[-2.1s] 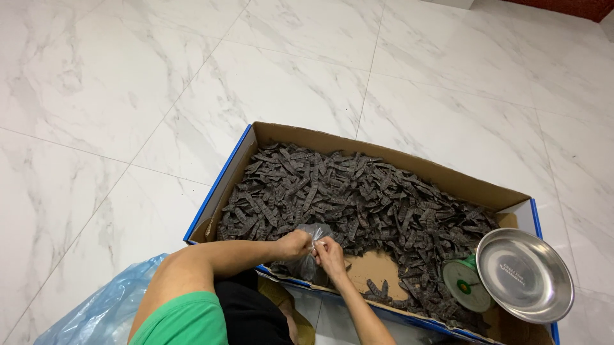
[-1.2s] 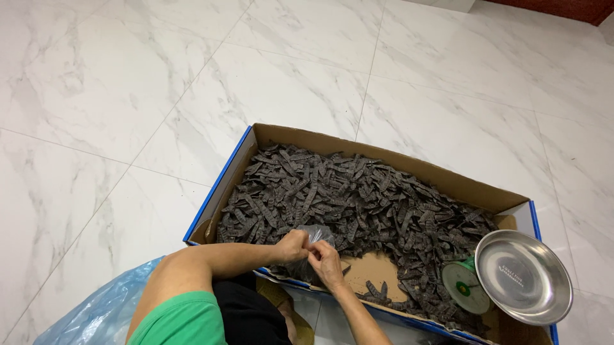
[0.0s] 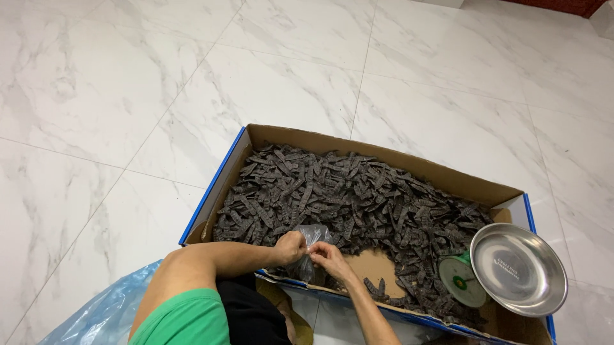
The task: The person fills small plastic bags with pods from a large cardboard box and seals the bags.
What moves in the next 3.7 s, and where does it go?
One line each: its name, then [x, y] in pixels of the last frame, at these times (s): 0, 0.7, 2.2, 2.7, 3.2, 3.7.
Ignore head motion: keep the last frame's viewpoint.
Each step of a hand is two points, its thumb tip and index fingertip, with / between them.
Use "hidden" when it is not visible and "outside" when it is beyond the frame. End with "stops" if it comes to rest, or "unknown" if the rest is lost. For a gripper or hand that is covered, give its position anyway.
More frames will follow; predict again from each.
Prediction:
knotted clear plastic bag of pods: [310, 249] [312, 251] [525, 196] [561, 303] outside outside
left hand: [307, 251]/[303, 250] [304, 253]/[301, 253] [312, 314]/[315, 312] [312, 301]/[314, 300] [281, 268]/[281, 264] [278, 277]/[277, 272]
right hand: [310, 256]/[309, 254] [318, 256]/[318, 250] [553, 205]/[555, 205] unknown

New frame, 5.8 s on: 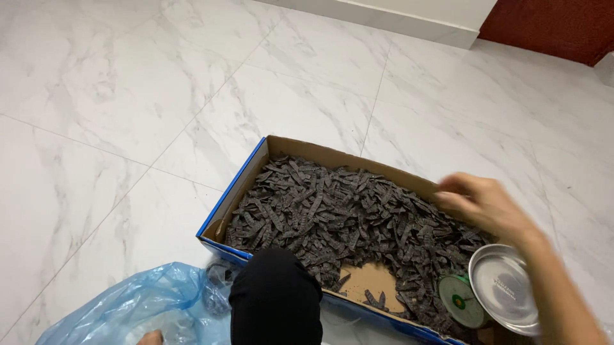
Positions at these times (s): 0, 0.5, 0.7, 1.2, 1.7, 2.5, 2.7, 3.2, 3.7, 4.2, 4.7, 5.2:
small clear plastic bag: hidden [198, 264] [309, 213] [356, 193] [384, 207] [335, 200] [337, 217] [342, 233] [323, 221] [318, 220] [318, 203] [316, 211]
right hand: [443, 199]/[440, 194] [329, 224]/[327, 216] [345, 215]/[346, 197] [348, 207]/[377, 193] [351, 208]/[357, 203] [344, 220]/[348, 212] [349, 222]/[353, 213] [352, 220]/[357, 227] [339, 235]/[335, 219] [366, 235]/[371, 227] [313, 276]/[319, 244] [301, 269]/[320, 249]

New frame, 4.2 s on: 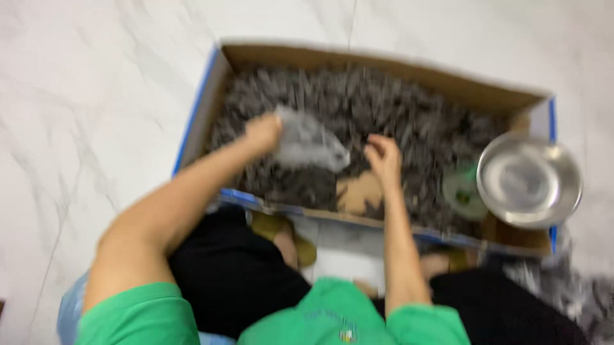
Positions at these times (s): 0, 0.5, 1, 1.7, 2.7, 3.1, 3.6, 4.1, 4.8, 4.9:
small clear plastic bag: [309, 141] [305, 123] [304, 132] [300, 136] [291, 163] [293, 161] [297, 168] [324, 169] [319, 191] [320, 191]
handful of dark dried pods: hidden hidden hidden hidden hidden hidden [360, 175] [395, 137] [320, 181] [320, 179]
left hand: [275, 134]/[275, 131] [268, 136]/[272, 123] [268, 139]/[272, 127] [266, 147]/[269, 132] [256, 170]/[264, 153] [257, 169]/[266, 152] [265, 171]/[272, 154] [293, 182]/[292, 163] [298, 190]/[292, 179] [301, 190]/[295, 180]
right hand: [364, 149]/[368, 140] [315, 197]/[315, 165] [301, 192]/[319, 167] [353, 168]/[357, 160] [346, 177]/[355, 170] [381, 158]/[386, 154] [357, 195]/[362, 181] [385, 130]/[384, 129] [321, 185]/[329, 172] [319, 182]/[328, 168]

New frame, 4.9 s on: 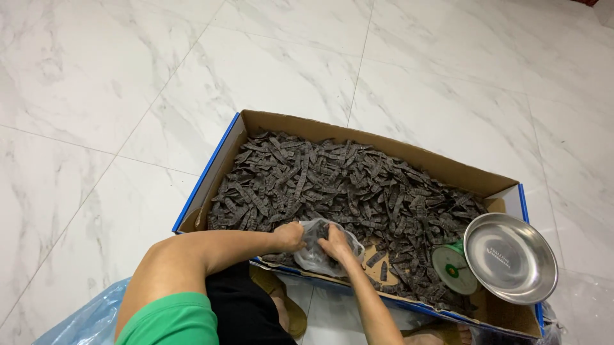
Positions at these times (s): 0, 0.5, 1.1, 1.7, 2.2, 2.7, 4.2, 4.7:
small clear plastic bag: [321, 249] [317, 245] [327, 246] [326, 244] [327, 246] [324, 241] [323, 244] [354, 225]
left hand: [303, 246]/[298, 237] [300, 242]/[296, 233] [304, 231]/[310, 229] [301, 231]/[308, 229] [302, 233]/[307, 231] [302, 230]/[308, 226] [301, 234]/[298, 236] [343, 206]/[351, 207]
right hand: [320, 240]/[329, 228] [321, 237]/[324, 229] [362, 277]/[370, 250] [348, 282]/[356, 253] [353, 282]/[348, 270] [378, 228]/[381, 218] [347, 227]/[353, 229] [366, 234]/[369, 235]

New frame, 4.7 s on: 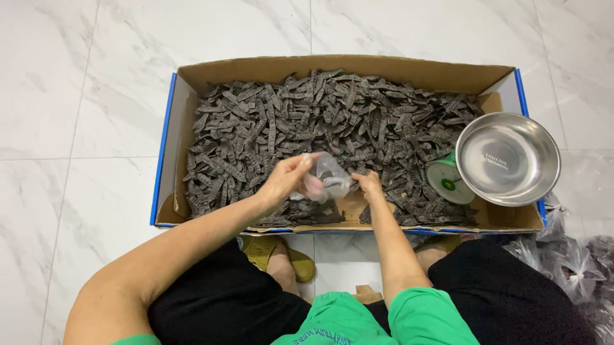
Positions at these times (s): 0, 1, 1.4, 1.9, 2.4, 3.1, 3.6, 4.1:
small clear plastic bag: [324, 178] [300, 189] [303, 192] [277, 188] [300, 191] [288, 197] stops
handful of dark dried pods: hidden [360, 166] [338, 170] [287, 182] [304, 186] hidden hidden hidden
left hand: [306, 162]/[318, 158] [271, 172]/[279, 173] [280, 182]/[282, 167] [279, 192]/[281, 169] [280, 190]/[276, 164] [272, 192]/[269, 164] [262, 196]/[266, 166] [265, 196]/[268, 168]
right hand: [350, 174]/[353, 173] [360, 168]/[368, 161] [351, 184]/[356, 177] [282, 191]/[284, 192] [322, 196]/[333, 190] [285, 195]/[279, 182] [323, 186]/[321, 183] [308, 191]/[307, 188]

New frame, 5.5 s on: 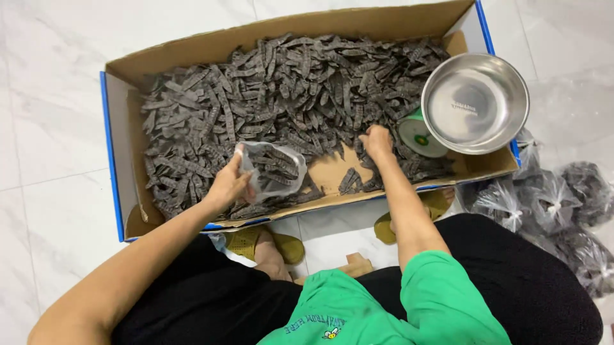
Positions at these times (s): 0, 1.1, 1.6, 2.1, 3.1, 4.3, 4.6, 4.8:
small clear plastic bag: [272, 171] [288, 175] [281, 180] [281, 176] [278, 177] [281, 178] [289, 178] [286, 183]
handful of dark dried pods: hidden [352, 165] [378, 162] [281, 156] hidden hidden hidden hidden
left hand: [250, 174]/[242, 147] [264, 181]/[256, 154] [259, 177]/[249, 152] [254, 171]/[250, 144] [252, 179]/[249, 151] [248, 184]/[242, 154] [258, 166]/[260, 165] [261, 183]/[255, 162]
right hand: [363, 139]/[371, 135] [346, 149]/[364, 147] [369, 151]/[368, 151] [300, 165]/[301, 160] [299, 167]/[297, 162] [358, 168]/[367, 146] [380, 176]/[381, 166] [387, 166]/[387, 158]

